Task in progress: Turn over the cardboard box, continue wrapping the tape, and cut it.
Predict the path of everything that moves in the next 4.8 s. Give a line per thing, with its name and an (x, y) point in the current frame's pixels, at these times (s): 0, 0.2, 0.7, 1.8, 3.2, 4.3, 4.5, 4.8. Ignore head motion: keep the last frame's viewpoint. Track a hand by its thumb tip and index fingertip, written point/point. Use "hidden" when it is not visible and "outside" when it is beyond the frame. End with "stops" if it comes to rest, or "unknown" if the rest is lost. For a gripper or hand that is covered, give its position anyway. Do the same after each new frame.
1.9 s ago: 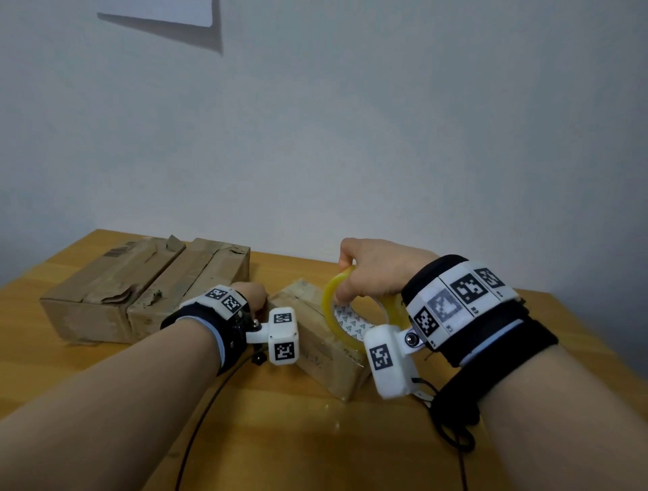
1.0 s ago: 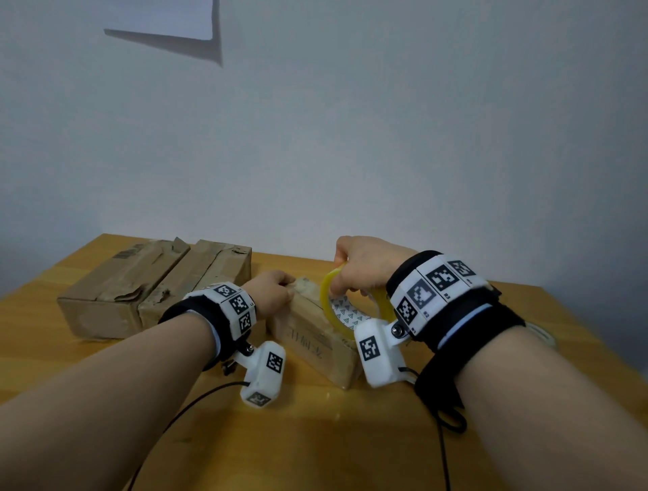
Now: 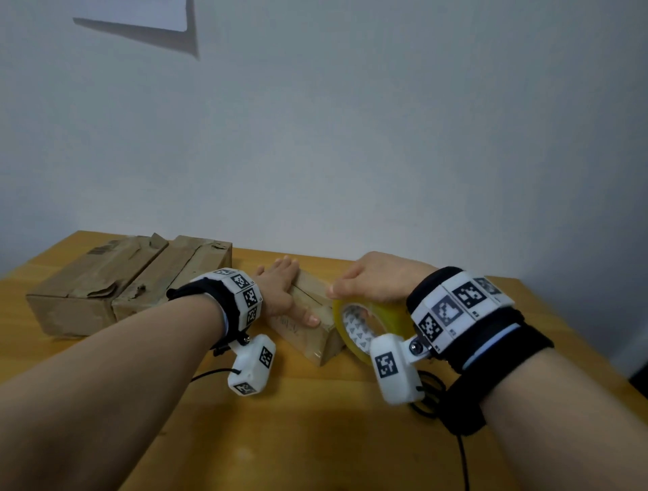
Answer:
small cardboard box with shipping label: (306, 319) (306, 319) (309, 321) (299, 286) (319, 301) (298, 294) (304, 310) (292, 316)
yellow packing tape roll: (371, 326) (371, 342) (379, 361) (356, 345) (348, 236) (347, 321) (350, 309) (311, 275)
left hand: (320, 319)/(297, 259) (318, 320)/(298, 262) (318, 318)/(302, 266) (332, 330)/(335, 285) (323, 288)/(287, 210) (302, 265)/(282, 235) (305, 268)/(285, 255) (271, 263)/(257, 264)
right hand: (323, 287)/(331, 293) (327, 300)/(336, 308) (336, 323)/(332, 312) (340, 328)/(344, 325) (349, 173)/(353, 185) (333, 266)/(342, 272) (330, 253)/(343, 263) (304, 239)/(325, 233)

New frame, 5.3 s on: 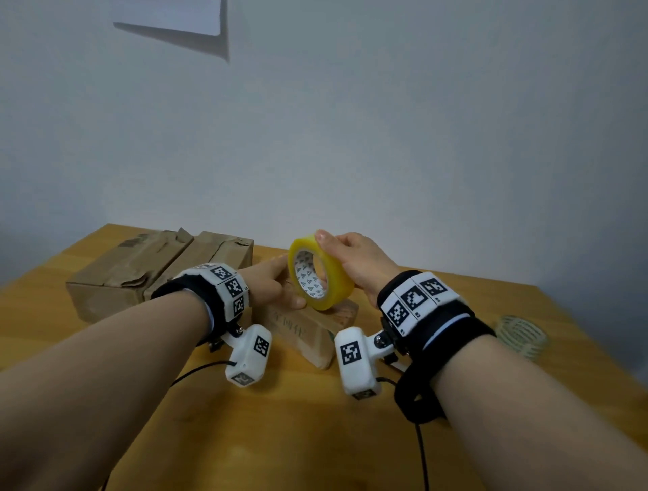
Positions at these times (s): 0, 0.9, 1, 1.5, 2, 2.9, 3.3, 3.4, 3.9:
small cardboard box with shipping label: (307, 324) (313, 318) (312, 317) (324, 324) (297, 294) (327, 292) (327, 311) (318, 319) (302, 301)
yellow packing tape roll: (319, 272) (385, 367) (384, 367) (377, 358) (366, 370) (391, 248) (356, 235) (339, 233) (353, 258)
left hand: (302, 303)/(303, 267) (308, 300)/(294, 263) (307, 300)/(298, 267) (330, 328)/(333, 288) (337, 376)/(363, 294) (332, 297)/(356, 231) (326, 302)/(329, 236) (349, 296)/(328, 229) (314, 283)/(297, 229)
right hand: (315, 229)/(324, 250) (362, 317)/(387, 321) (360, 319)/(384, 323) (359, 321)/(374, 337) (347, 326)/(365, 338) (401, 201)/(402, 192) (366, 182)/(366, 199) (346, 178)/(352, 192) (342, 188)/(353, 200)

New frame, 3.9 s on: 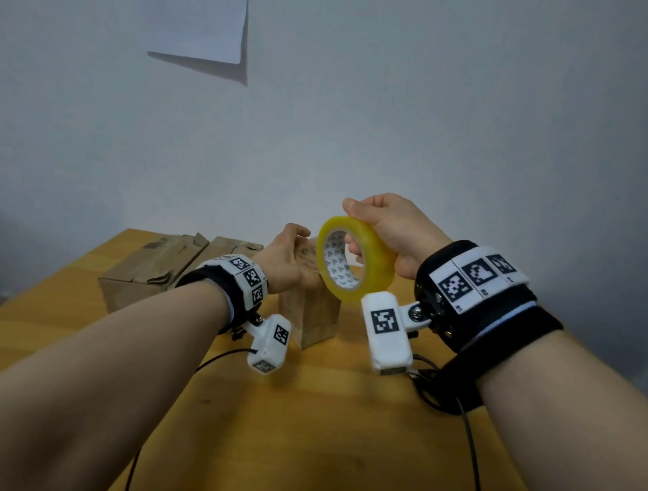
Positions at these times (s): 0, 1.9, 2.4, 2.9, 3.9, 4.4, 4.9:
small cardboard box with shipping label: (309, 299) (324, 277) (329, 278) (336, 280) (331, 272) stops
yellow packing tape roll: (354, 259) (319, 331) (315, 322) (310, 297) (316, 313) (314, 310) (310, 308)
black-handled scissors: (423, 381) (423, 381) (417, 380) (412, 379) (379, 297) (352, 277) (353, 292)
left hand: (320, 282)/(305, 234) (313, 270)/(319, 235) (307, 263)/(326, 236) (317, 268)/(322, 235) (326, 284)/(314, 228) (323, 282)/(317, 226) (312, 287)/(314, 226)
right hand: (346, 198)/(355, 208) (399, 335)/(405, 350) unknown

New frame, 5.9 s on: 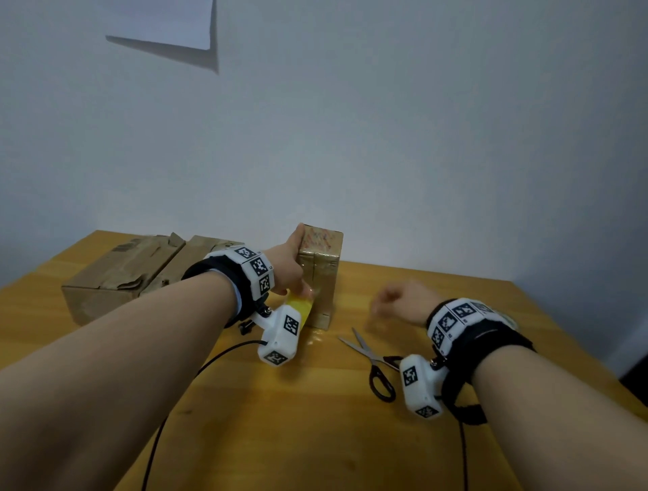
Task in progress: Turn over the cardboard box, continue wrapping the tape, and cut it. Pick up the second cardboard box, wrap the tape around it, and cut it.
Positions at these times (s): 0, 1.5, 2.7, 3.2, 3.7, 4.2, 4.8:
small cardboard box with shipping label: (320, 273) (316, 272) (336, 292) (341, 337) (341, 337) (341, 337) (345, 331)
yellow packing tape roll: (301, 309) (298, 313) (275, 346) (294, 330) (316, 329) (300, 300) (279, 286)
left hand: (301, 293)/(298, 222) (303, 293)/(313, 232) (285, 309)/(282, 245) (294, 283)/(291, 220) (301, 283)/(257, 215) (305, 314)/(295, 306) (281, 308)/(263, 299)
right hand: (371, 312)/(370, 309) (331, 258)/(317, 238) (378, 285)/(374, 287) (291, 294)/(299, 247) (306, 281)/(320, 261) (302, 275)/(305, 274) (297, 280)/(301, 282)

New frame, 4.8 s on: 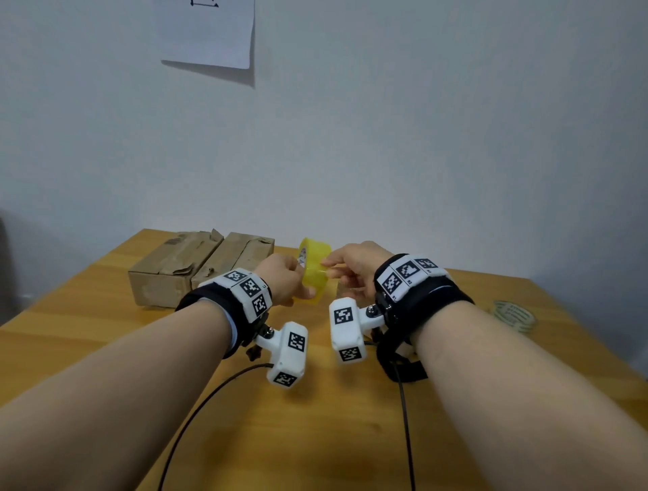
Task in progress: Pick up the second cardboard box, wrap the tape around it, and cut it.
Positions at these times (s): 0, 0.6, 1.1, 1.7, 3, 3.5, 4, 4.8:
small cardboard box with shipping label: (373, 303) (373, 305) (348, 290) (351, 292) (357, 248) (360, 237) (353, 236) (360, 230)
yellow packing tape roll: (314, 268) (278, 326) stops
left hand: (313, 290)/(299, 281) (317, 309)/(303, 295) (332, 308)/(322, 278) (335, 312)/(323, 282) (357, 274)/(347, 219) (359, 257)/(336, 173) (360, 264)/(354, 201) (346, 263)/(331, 176)
right hand: (327, 266)/(331, 268) (362, 309)/(390, 288) (347, 253)/(356, 269) (354, 263)/(365, 270) (374, 199)/(373, 214) (389, 171)/(369, 204) (370, 170)/(353, 208) (400, 179)/(393, 222)

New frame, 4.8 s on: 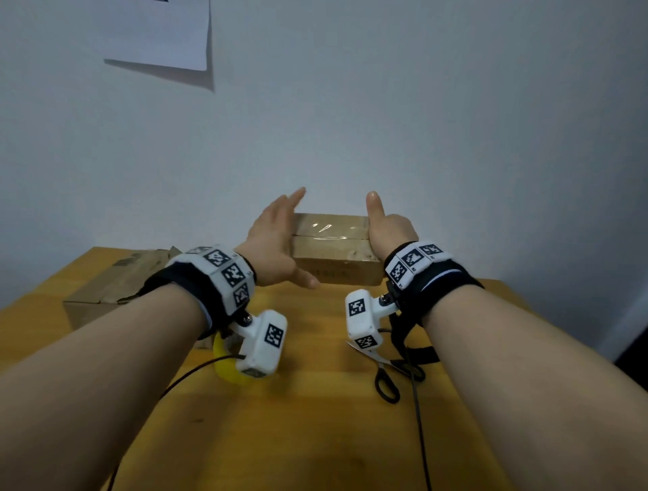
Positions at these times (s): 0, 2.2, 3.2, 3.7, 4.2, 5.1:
small cardboard box with shipping label: (334, 249) (311, 259) stops
yellow packing tape roll: (233, 359) (233, 359) (278, 337) (313, 325) (344, 313) hidden
long cardboard box with old tape: (213, 273) (213, 273) (182, 289) (222, 298) (256, 301) (259, 305)
left hand: (321, 284)/(300, 189) (243, 265)/(250, 268) (172, 282)/(179, 268) (212, 310)/(211, 279) (248, 330)/(248, 289) (257, 324)/(259, 307)
right hand: (374, 190)/(368, 235) (324, 260)/(330, 266) (304, 338)/(316, 334) unknown

